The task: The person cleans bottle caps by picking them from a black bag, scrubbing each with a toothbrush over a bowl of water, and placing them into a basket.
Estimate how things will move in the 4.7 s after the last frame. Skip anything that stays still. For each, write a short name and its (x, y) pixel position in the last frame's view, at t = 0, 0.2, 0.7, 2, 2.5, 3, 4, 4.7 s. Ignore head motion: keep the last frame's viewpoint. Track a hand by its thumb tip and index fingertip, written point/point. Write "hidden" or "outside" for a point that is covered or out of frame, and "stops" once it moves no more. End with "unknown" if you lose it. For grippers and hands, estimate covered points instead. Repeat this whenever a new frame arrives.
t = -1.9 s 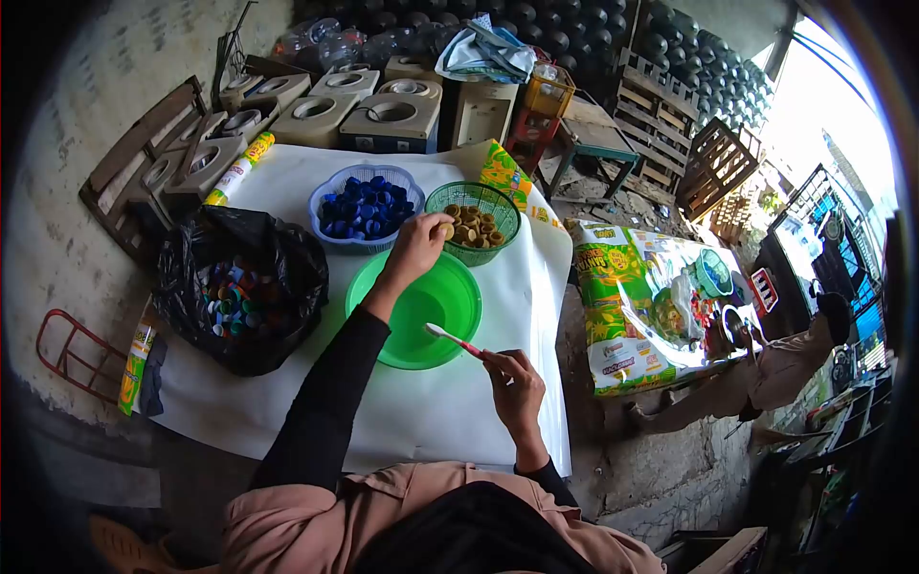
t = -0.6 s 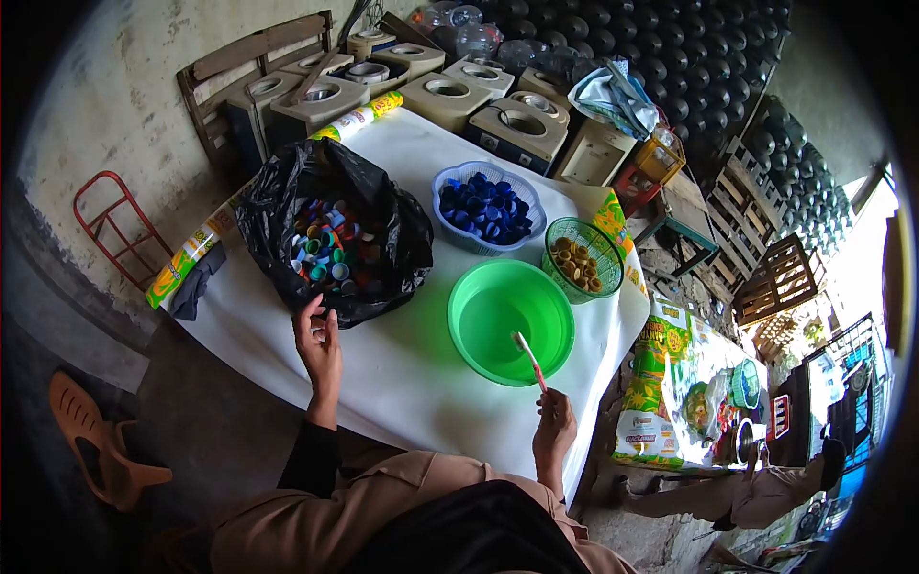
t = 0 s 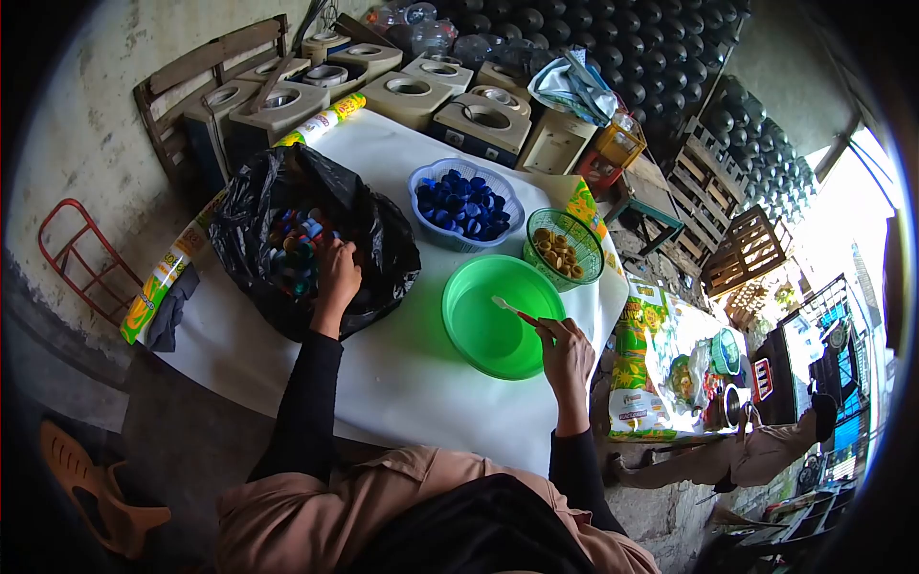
left hand: (351, 265)/(351, 246) (356, 267)/(353, 250) (466, 268)/(471, 262) (491, 312)/(493, 295) (487, 314)/(490, 300) (489, 314)/(491, 299) (488, 310)/(487, 298) (487, 305)/(488, 293)

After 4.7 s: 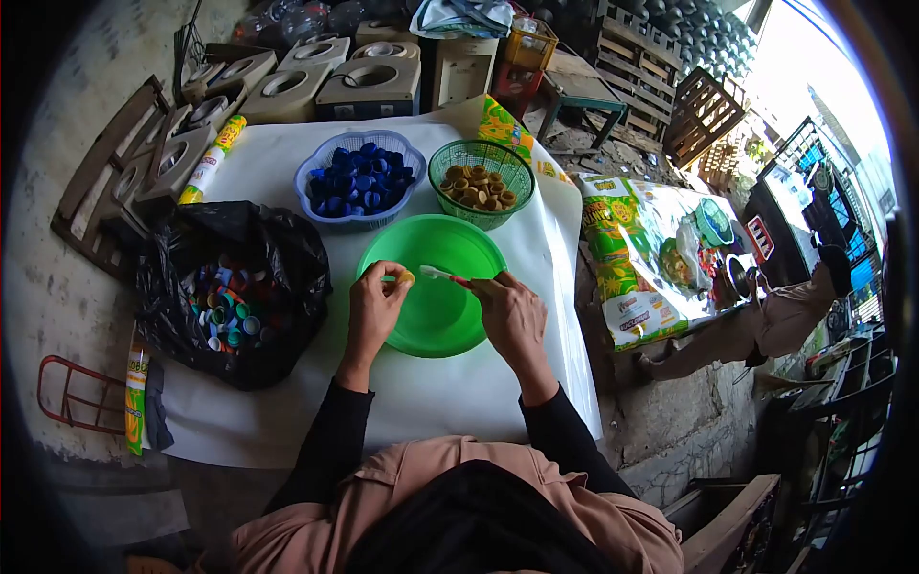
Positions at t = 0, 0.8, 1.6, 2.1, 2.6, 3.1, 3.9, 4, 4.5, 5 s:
pink and white toothbrush: (455, 280) (454, 292) (464, 294) (470, 289) (457, 286) (458, 291) (473, 272) (470, 283) (457, 288) (467, 275)
tan bottle cap: (406, 278) (411, 281) (425, 274) (409, 279) (417, 269) (415, 271) (412, 265) (410, 270) (415, 282) (415, 277)
left hand: (406, 280)/(402, 267) (410, 266)/(413, 266) (422, 268)/(429, 277) (414, 265)/(415, 265) (408, 260)/(417, 272) (408, 255)/(416, 271) (418, 267)/(407, 262) (421, 279)/(410, 265) stops
right hand: (478, 290)/(475, 284) (484, 298)/(477, 289) (493, 308)/(490, 300) (496, 292)/(481, 282) (489, 299)/(485, 290) (482, 294)/(474, 287) (498, 285)/(493, 278) (490, 290)/(476, 280) (487, 297)/(484, 292) (488, 291)/(487, 282)

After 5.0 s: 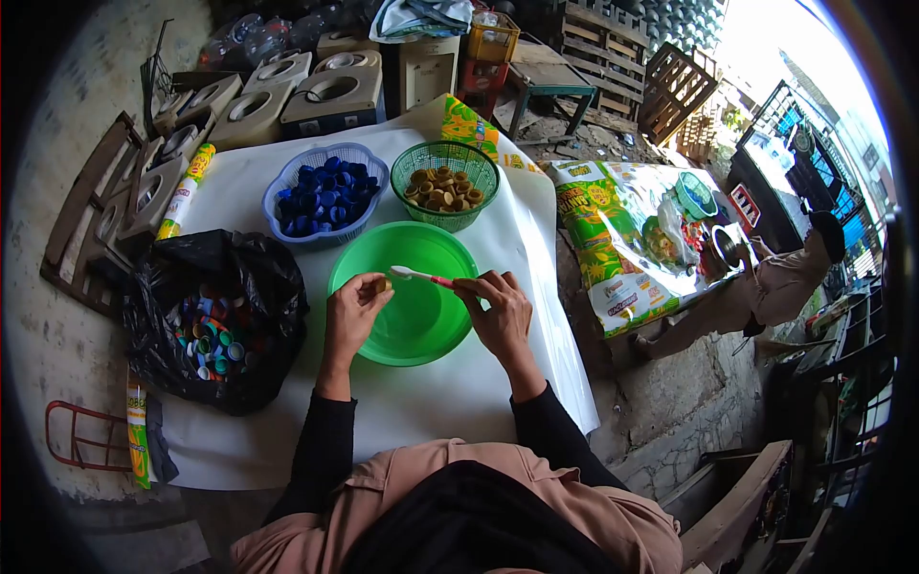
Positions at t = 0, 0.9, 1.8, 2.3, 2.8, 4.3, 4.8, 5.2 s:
pink and white toothbrush: (435, 280) (436, 281) (439, 287) (425, 286) (431, 291) (472, 332) stops
tan bottle cap: (385, 287) (384, 285) (381, 290) (379, 292) (382, 289) (380, 316) hidden hidden
left hand: (389, 293)/(382, 279) (383, 286)/(388, 275) (386, 298)/(381, 277) (385, 302)/(378, 277) (391, 297)/(382, 283) (385, 325)/(386, 308) (442, 180)/(445, 158) (401, 229)/(395, 199)
right hand: (458, 293)/(456, 285) (461, 289)/(460, 278) (459, 287)/(451, 283) (452, 293)/(450, 287) (456, 298)/(457, 293) (504, 355)/(494, 332) stops

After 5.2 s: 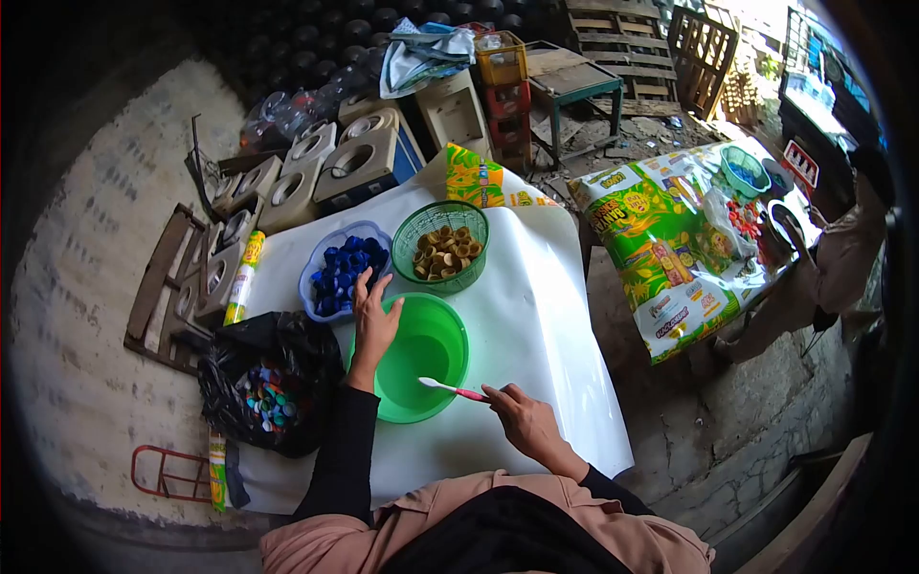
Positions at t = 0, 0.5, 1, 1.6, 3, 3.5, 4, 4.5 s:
pink and white toothbrush: (459, 392) (454, 379) (445, 367) (418, 350) (410, 353) (423, 359) (412, 350) (417, 345)
tan bottle cap: hidden hidden hidden (262, 371) (392, 353) stops
left hand: (400, 301)/(388, 276) (313, 389)/(297, 377) (262, 386)/(260, 385) (261, 368)/(261, 363) (399, 358)/(391, 343) (395, 359)/(389, 346) stops
right hand: (495, 407)/(484, 388) (489, 397)/(476, 381) (477, 387)/(468, 374) (441, 348)/(439, 344) (436, 354)/(439, 350) (437, 356)/(439, 352) (436, 353)/(440, 351) (438, 348)/(438, 346)

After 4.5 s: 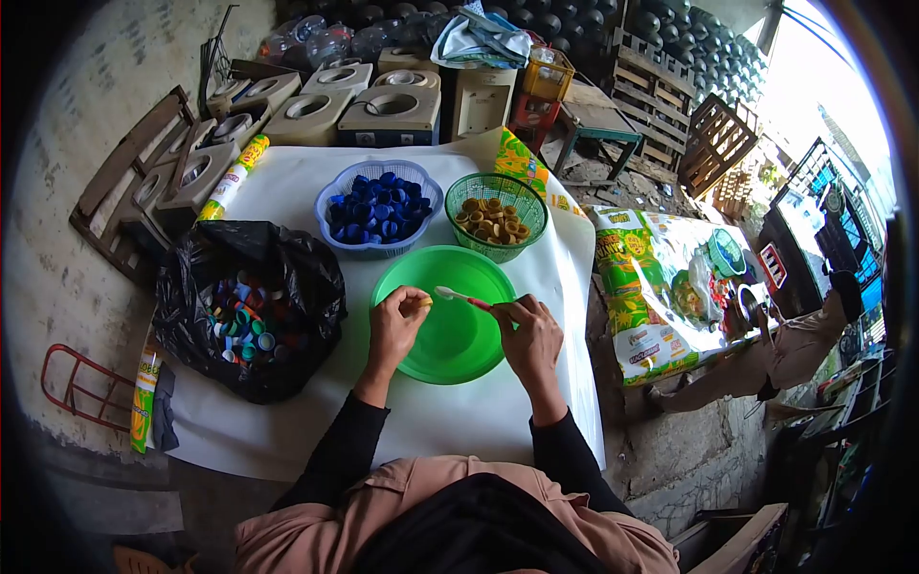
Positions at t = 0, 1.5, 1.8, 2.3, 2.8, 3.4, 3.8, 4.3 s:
pink and white toothbrush: (472, 301) (476, 307) (477, 302) (467, 306) (468, 322) (468, 301) (478, 303) (468, 303)
left hand: (427, 306)/(423, 295) (431, 303)/(426, 295) (429, 301)/(426, 293) (430, 310)/(425, 291) (424, 291)/(427, 287) (420, 286)/(433, 293) (423, 293)/(424, 283) (429, 307)/(427, 288)

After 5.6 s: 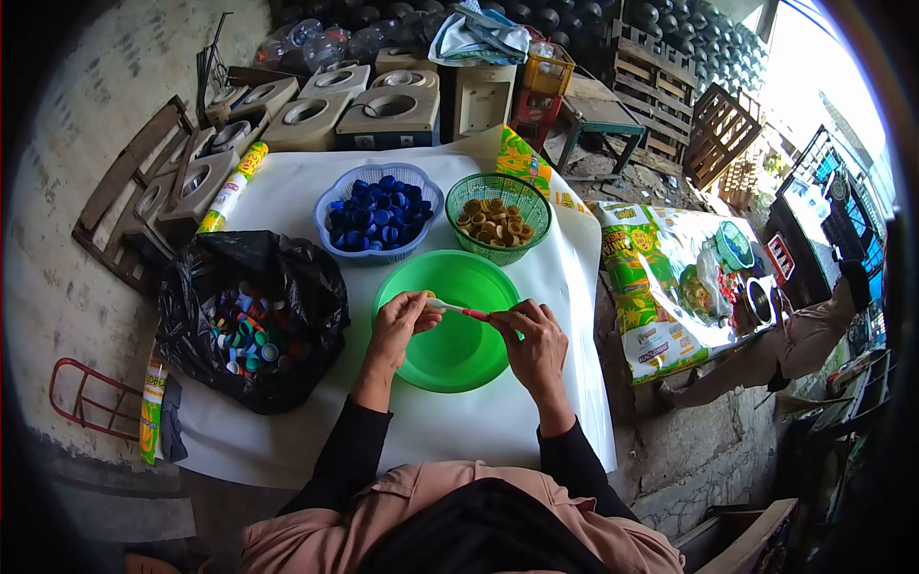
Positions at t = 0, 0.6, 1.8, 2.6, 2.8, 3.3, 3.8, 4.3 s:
left hand: (422, 293)/(430, 296) (433, 314)/(426, 295) (432, 314)/(429, 294) (419, 293)/(431, 296) (426, 298)/(437, 302) (432, 309)/(426, 297) (434, 319)/(428, 302) (439, 325)/(436, 304)

